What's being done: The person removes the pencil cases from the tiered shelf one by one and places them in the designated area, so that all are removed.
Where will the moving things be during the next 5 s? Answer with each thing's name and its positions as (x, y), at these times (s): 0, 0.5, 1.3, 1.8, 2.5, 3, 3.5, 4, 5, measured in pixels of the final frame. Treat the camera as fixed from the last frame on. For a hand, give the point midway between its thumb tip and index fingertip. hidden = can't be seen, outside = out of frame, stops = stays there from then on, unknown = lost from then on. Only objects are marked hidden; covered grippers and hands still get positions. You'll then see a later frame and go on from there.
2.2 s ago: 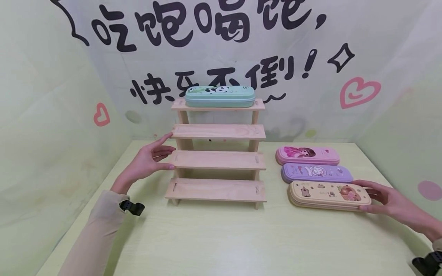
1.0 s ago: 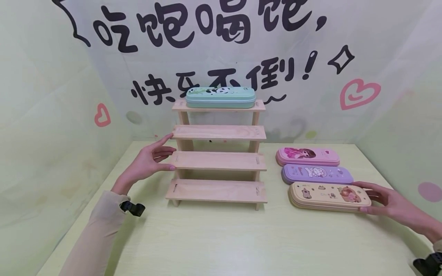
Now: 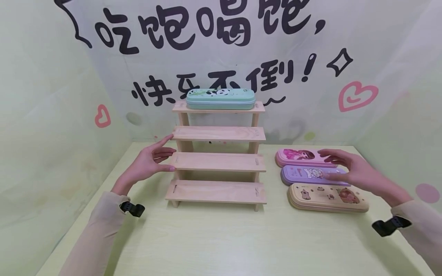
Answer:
mint green panda pencil case: (221, 99) (221, 99) (221, 99) (221, 99) (220, 99) (223, 99) (225, 100) (227, 100) (229, 102)
right hand: (323, 165) (300, 149) (274, 124) (261, 104) (245, 94) (247, 96) (248, 95) (251, 96) (255, 100)

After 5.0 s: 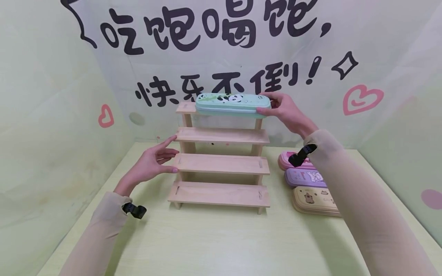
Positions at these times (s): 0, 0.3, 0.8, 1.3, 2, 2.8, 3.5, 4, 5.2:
mint green panda pencil case: (233, 104) (236, 107) (242, 116) (251, 125) (265, 145) (291, 175) (322, 201) (340, 221) (346, 230)
right hand: (259, 102) (261, 106) (269, 115) (278, 123) (294, 146) (321, 177) (358, 204) (378, 224) (382, 231)

